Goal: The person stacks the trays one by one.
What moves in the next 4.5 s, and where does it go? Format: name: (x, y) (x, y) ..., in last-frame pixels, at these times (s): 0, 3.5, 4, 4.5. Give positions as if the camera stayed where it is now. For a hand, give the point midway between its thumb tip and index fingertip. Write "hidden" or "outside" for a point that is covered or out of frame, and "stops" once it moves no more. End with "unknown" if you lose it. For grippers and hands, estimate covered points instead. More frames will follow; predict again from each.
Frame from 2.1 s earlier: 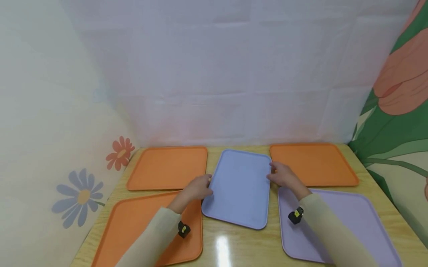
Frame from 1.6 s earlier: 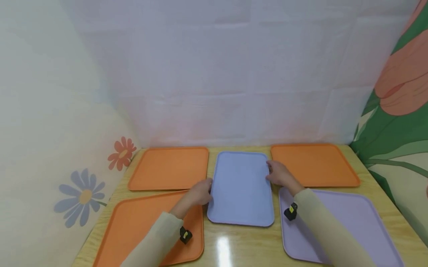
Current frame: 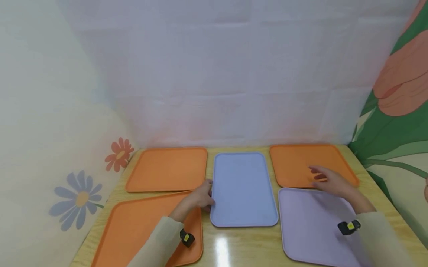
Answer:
lilac tray: (332, 226) (334, 218) (312, 202) (289, 185)
left hand: (200, 192) (200, 191) (201, 190) (210, 184)
right hand: (294, 175) (361, 193) unknown

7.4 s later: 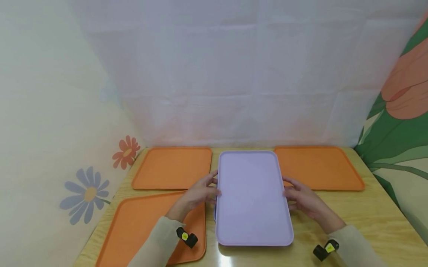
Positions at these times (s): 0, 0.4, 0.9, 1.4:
lilac tray: (252, 196) (252, 192) (249, 186) (247, 185)
right hand: (267, 183) (266, 180) (263, 177) (259, 175)

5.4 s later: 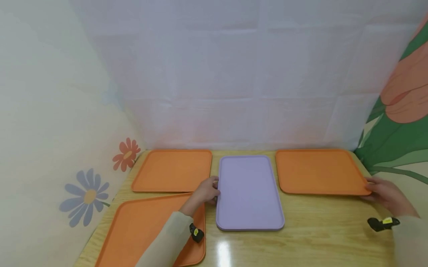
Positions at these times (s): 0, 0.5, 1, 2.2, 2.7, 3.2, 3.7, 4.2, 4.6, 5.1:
orange tray: (322, 171) hidden hidden (268, 185) (259, 198) (260, 201) (255, 183) (256, 185) (253, 186) (252, 187)
left hand: (206, 185) (206, 185) (206, 185) (205, 165) (210, 175) (213, 185) (210, 179) (210, 181) (208, 176) (208, 177)

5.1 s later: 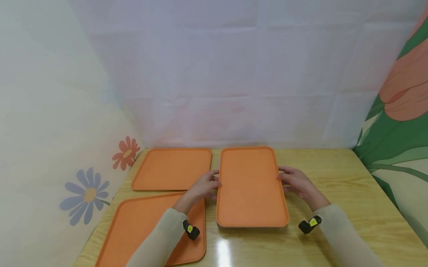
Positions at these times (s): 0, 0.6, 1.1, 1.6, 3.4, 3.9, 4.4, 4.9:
orange tray: (156, 228) (156, 228) (156, 228) (156, 228) (156, 228) (154, 227) (152, 225) (160, 204)
left hand: (208, 175) (208, 177) (207, 178) (204, 178) (105, 216) unknown

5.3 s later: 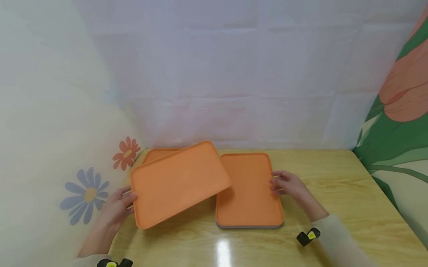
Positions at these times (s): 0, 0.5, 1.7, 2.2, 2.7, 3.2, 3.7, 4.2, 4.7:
orange tray: (179, 183) (206, 170) (237, 171) (243, 176) (247, 188) stops
left hand: (126, 187) (155, 180) (191, 186) (189, 179) (201, 176) (205, 179) stops
right hand: (257, 176) (244, 178) (252, 173) (261, 171) (261, 173) (262, 170) (259, 171) stops

